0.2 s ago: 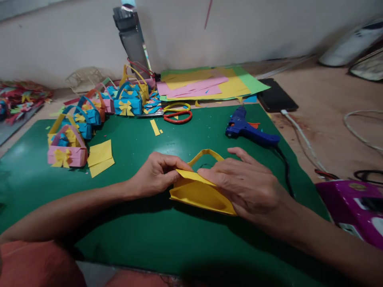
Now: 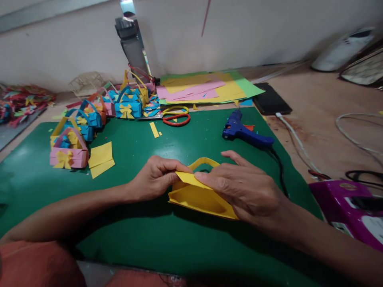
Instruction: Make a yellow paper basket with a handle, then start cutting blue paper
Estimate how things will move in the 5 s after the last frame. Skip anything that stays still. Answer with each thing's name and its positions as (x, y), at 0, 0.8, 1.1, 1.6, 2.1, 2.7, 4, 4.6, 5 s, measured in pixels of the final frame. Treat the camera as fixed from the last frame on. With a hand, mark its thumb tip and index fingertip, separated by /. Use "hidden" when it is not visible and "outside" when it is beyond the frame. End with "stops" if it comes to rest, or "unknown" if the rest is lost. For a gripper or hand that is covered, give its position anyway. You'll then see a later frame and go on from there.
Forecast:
yellow paper basket with handle: (200, 194) (199, 186) (198, 182) (199, 194) (199, 203) (199, 202) (199, 190) (197, 192) (196, 193)
left hand: (185, 174)/(194, 177) (176, 166)/(187, 157) (175, 166)/(184, 166) (174, 171)/(189, 170) (173, 172)/(178, 174) (171, 168)/(173, 175) (183, 174)/(181, 181) (197, 186)/(187, 188) (197, 180)/(189, 183)
right hand: (222, 183)/(197, 180) (222, 167)/(212, 164) (227, 166)/(219, 166) (225, 170)/(211, 171) (227, 177)/(216, 184) (228, 177)/(221, 186) (211, 176)/(214, 188) (205, 183)/(203, 190) (203, 180)/(197, 186)

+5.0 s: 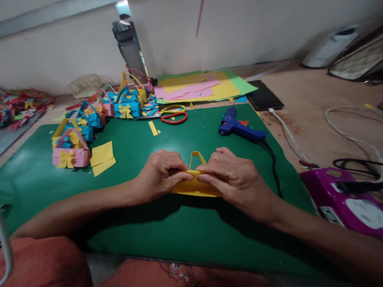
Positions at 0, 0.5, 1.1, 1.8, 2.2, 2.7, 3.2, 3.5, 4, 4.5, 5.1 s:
left hand: (194, 173)/(187, 176) (197, 177)/(187, 181) (196, 178)/(192, 185) (194, 177)/(193, 184) (194, 177)/(193, 183) (184, 174)/(184, 179) (181, 172)/(182, 175) (198, 178)/(191, 179) (185, 173)/(179, 179) (181, 168)/(178, 175) (198, 175)/(190, 183)
right hand: (200, 172)/(195, 178) (199, 174)/(199, 184) (198, 176)/(197, 183) (201, 175)/(196, 183) (203, 175)/(200, 184) (206, 173)/(202, 182) (207, 169)/(204, 178) (203, 171)/(199, 179) (213, 170)/(207, 177) (220, 166)/(212, 172) (207, 171)/(204, 179)

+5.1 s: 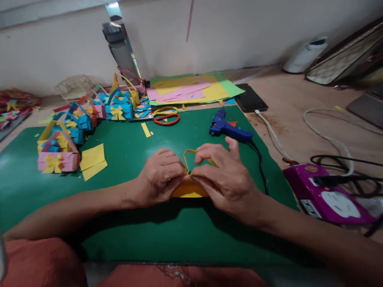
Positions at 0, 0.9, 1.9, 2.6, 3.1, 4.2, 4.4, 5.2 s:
yellow paper basket with handle: (189, 187) (185, 179) (197, 185) (192, 178) (193, 175) (193, 178) (192, 177) (191, 169)
left hand: (189, 175)/(182, 182) (173, 171)/(170, 177) (188, 174)/(194, 175) (169, 166)/(174, 172) (170, 164)/(175, 168) (180, 169)/(183, 174) (175, 167)/(179, 172) (167, 150)/(170, 138)
right hand: (199, 170)/(196, 178) (212, 169)/(207, 178) (210, 172)/(203, 179) (217, 168)/(208, 177) (218, 165)/(209, 173) (213, 169)/(206, 178) (216, 166)/(207, 176) (215, 154)/(217, 165)

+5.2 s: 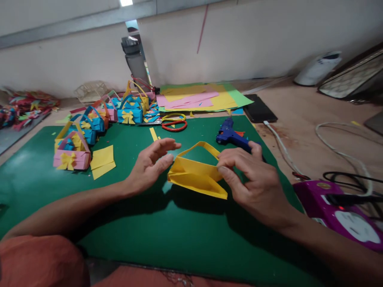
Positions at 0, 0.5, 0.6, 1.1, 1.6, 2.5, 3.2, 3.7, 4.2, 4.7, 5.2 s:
yellow paper basket with handle: (197, 176) (196, 180) (193, 182) (190, 175) (186, 178) (194, 177) stops
left hand: (175, 156)/(178, 145) (184, 168)/(194, 167) (186, 168)/(193, 168) (176, 160)/(184, 161) (171, 162)/(179, 164) (165, 160)/(169, 151) (182, 186)/(188, 183) (189, 185)/(182, 183) (187, 185)/(182, 187) (189, 188)/(190, 183) (188, 187)/(192, 180)
right hand: (222, 163)/(223, 174) (218, 165)/(216, 172) (216, 167)/(214, 174) (214, 161)/(211, 146) (207, 172)/(197, 154) (214, 168)/(202, 162) (209, 169)/(200, 165) (210, 170)/(198, 166) (210, 171)/(198, 166) (208, 172)/(197, 166) (206, 181)/(200, 184)

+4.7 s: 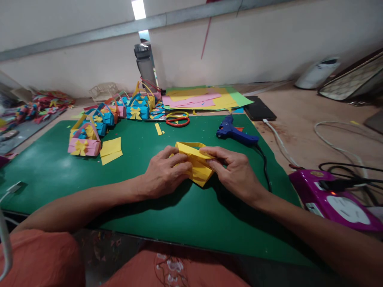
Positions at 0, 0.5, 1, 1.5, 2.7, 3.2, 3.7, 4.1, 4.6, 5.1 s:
yellow paper basket with handle: (195, 164) (195, 163) (195, 163) (193, 165) (191, 172) (193, 168) (192, 155) (186, 168) stops
left hand: (190, 172)/(190, 167) (188, 172)/(193, 165) (187, 169)/(192, 166) (186, 173)/(192, 169) (191, 174)/(194, 166) (192, 175)/(197, 160) (162, 138)/(186, 142) (172, 142)/(194, 159) (185, 156)/(197, 173) (185, 157)/(196, 172)
right hand: (207, 157)/(198, 152) (205, 163)/(200, 167) (206, 164)/(198, 158) (207, 164)/(197, 160) (192, 178)/(191, 164) (201, 170)/(201, 170) (209, 160)/(209, 160) (205, 165)/(200, 166) stops

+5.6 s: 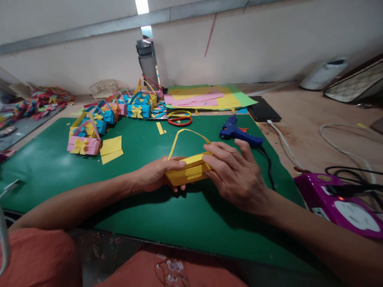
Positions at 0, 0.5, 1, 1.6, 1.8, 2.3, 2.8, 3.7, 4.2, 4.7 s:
yellow paper basket with handle: (190, 169) (191, 166) (193, 165) (195, 162) (195, 162) (194, 164) (201, 172) (198, 182) (192, 173) (193, 172)
left hand: (189, 163)/(197, 168) (188, 162)/(195, 162) (188, 167)/(197, 162) (190, 167)/(195, 167) (190, 169)/(196, 167) (190, 163)/(194, 163) (197, 199)/(208, 166) (210, 171)/(218, 169) (199, 162)/(209, 165) (198, 161)/(211, 162)
right hand: (208, 167)/(203, 160) (209, 165)/(207, 152) (208, 163)/(212, 141) (210, 155)/(204, 161) (211, 154)/(208, 164) (208, 157)/(211, 169) (211, 157)/(205, 158) (207, 157)/(210, 167) (207, 157)/(202, 155) (205, 160)/(201, 154)

